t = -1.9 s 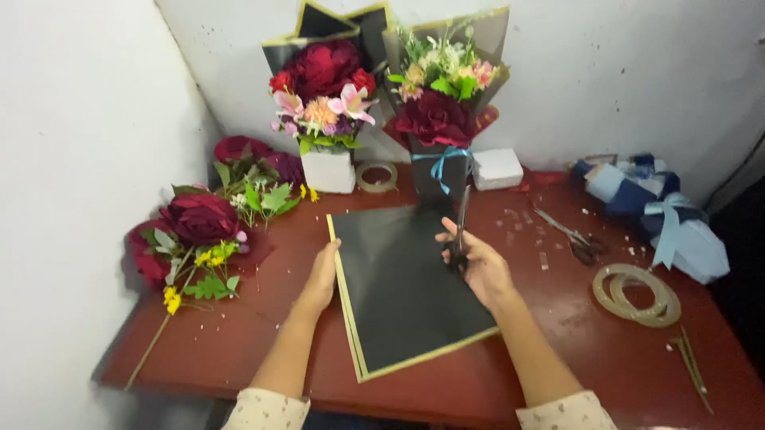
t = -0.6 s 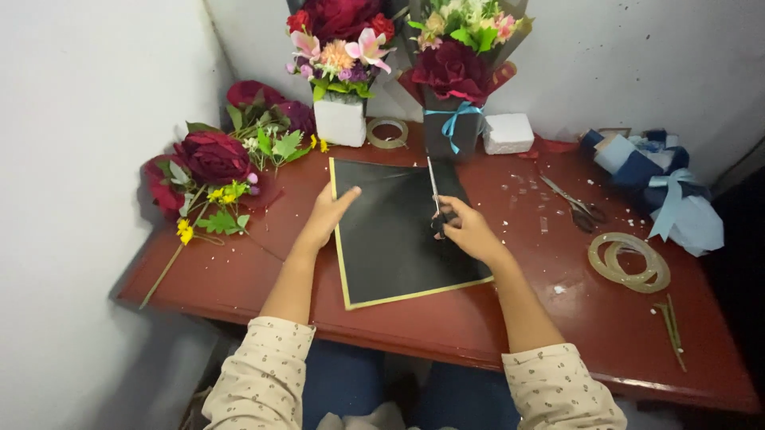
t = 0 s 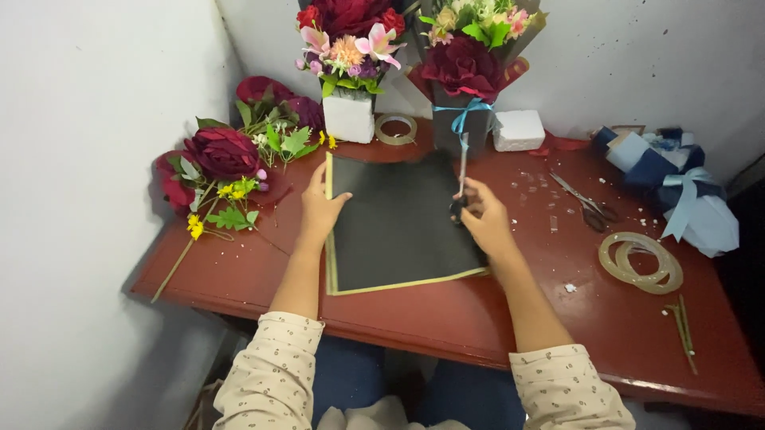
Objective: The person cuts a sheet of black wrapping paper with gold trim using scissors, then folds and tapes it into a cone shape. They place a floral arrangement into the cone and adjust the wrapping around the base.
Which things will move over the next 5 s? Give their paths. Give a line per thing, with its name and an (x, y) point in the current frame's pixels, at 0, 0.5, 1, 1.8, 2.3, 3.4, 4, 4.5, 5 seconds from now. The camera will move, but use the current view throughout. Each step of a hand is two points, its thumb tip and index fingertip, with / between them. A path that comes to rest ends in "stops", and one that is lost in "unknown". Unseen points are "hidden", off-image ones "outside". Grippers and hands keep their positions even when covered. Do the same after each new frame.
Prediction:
black wrapping paper with gold trim: (398, 223) (392, 222) (391, 223) (391, 222) (390, 223) (391, 222) (391, 221) (390, 221) (373, 220)
black-handled scissors: (460, 191) (454, 200) (452, 200) (448, 196) (445, 200) (450, 199) (476, 191) (459, 191) (437, 185)
left hand: (350, 193)/(325, 161) (332, 186)/(318, 165) (322, 188)/(314, 175) (324, 190)/(319, 178) (324, 189)/(319, 181) (420, 189)/(421, 166) (450, 203)/(425, 178) (446, 201)/(423, 178) (421, 195)/(397, 175)
right hand: (456, 211)/(463, 178) (454, 221)/(455, 188) (454, 222)/(454, 190) (452, 224)/(450, 192) (451, 224)/(447, 194) (452, 224)/(452, 195) (468, 215)/(478, 191) (461, 218)/(461, 194) (438, 209)/(438, 184)

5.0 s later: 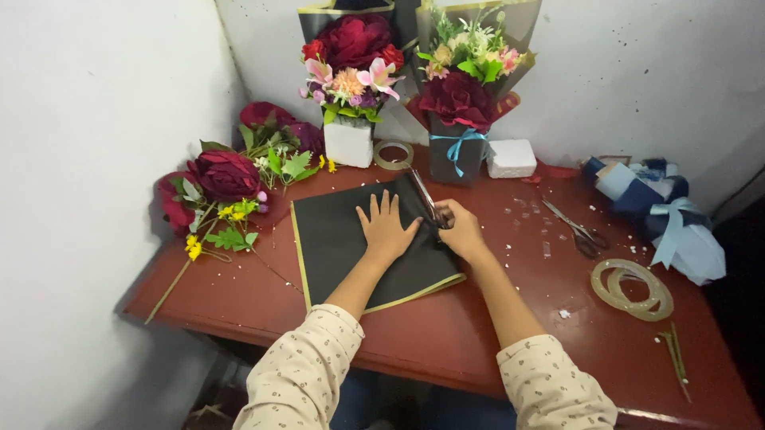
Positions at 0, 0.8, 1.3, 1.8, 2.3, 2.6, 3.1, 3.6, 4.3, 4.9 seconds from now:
black-handled scissors: (434, 209) (436, 214) (438, 220) (445, 234) (446, 235) (446, 236) (464, 242) (493, 266) (509, 304) (498, 310)
left hand: (419, 219)/(395, 198) (421, 220)/(397, 198) (425, 221)/(399, 198) (434, 231)/(422, 207) (443, 255)/(425, 206) (443, 255)/(424, 205) (445, 262)/(424, 207) (448, 265)/(425, 208) stops
right hand: (436, 232)/(435, 208) (445, 234)/(440, 210) (445, 247)/(439, 221) (456, 263)/(448, 237) (458, 263)/(449, 237) (459, 263)/(450, 237) (472, 275)/(464, 244) (496, 297)/(498, 263) (519, 340)/(518, 307) (506, 345)/(509, 314)

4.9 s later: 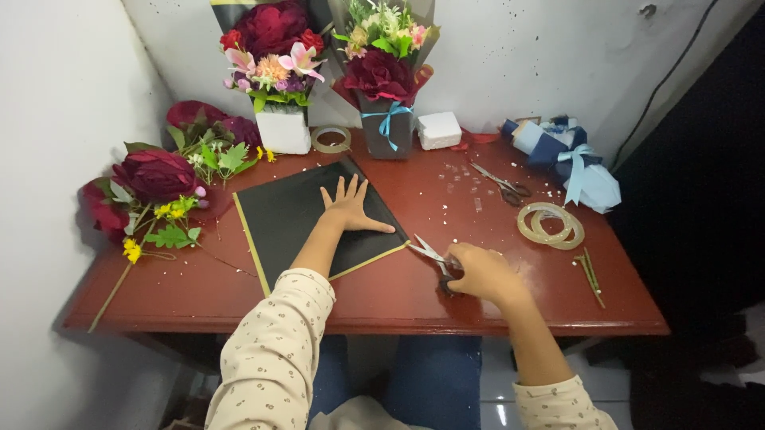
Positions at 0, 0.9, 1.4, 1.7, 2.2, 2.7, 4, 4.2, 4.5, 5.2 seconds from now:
black-handled scissors: (440, 259) (428, 255) (430, 256) (425, 253) (421, 250) (419, 247) stops
right hand: (450, 288)/(451, 262) (437, 282)/(439, 259) (440, 279)/(442, 261) (432, 276)/(435, 257) (428, 273)/(433, 255) (425, 269)/(429, 250) (414, 271)/(422, 250) stops

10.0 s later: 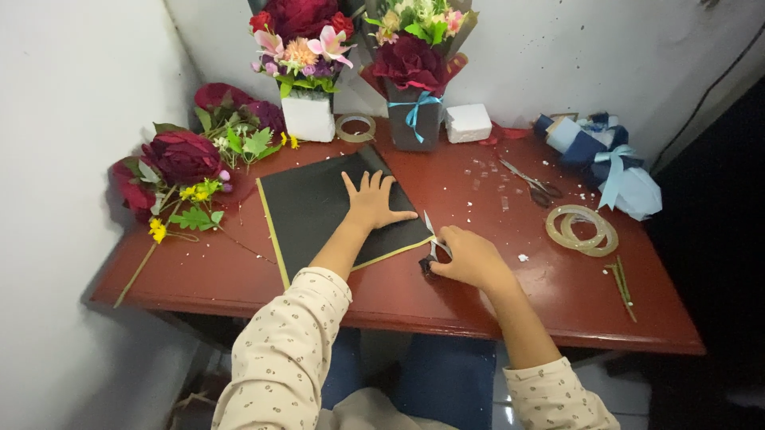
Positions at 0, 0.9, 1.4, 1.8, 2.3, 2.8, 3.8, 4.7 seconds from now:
left hand: (419, 213)/(393, 177) (430, 223)/(398, 181) (429, 225)/(397, 183) (426, 216)/(397, 182) stops

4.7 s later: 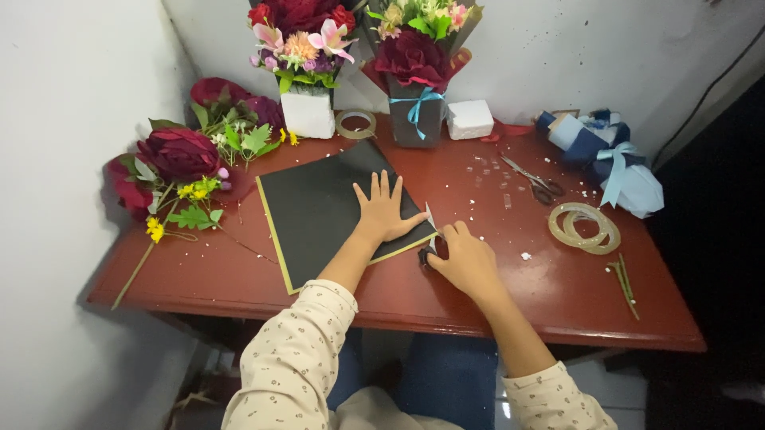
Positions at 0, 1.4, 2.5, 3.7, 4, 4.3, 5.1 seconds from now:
black-handled scissors: (435, 234) (431, 229) (428, 226) (429, 224) (429, 224) (428, 223) (418, 208)
left hand: (428, 214)/(401, 179) (432, 226)/(400, 179) (430, 224)/(399, 179) (402, 203)/(396, 177) stops
right hand: (429, 256)/(442, 237) (426, 251)/(440, 232) (422, 246)/(435, 227) (421, 246)/(436, 227) (421, 246)/(435, 228) (422, 246)/(435, 227) (414, 229)/(426, 212)

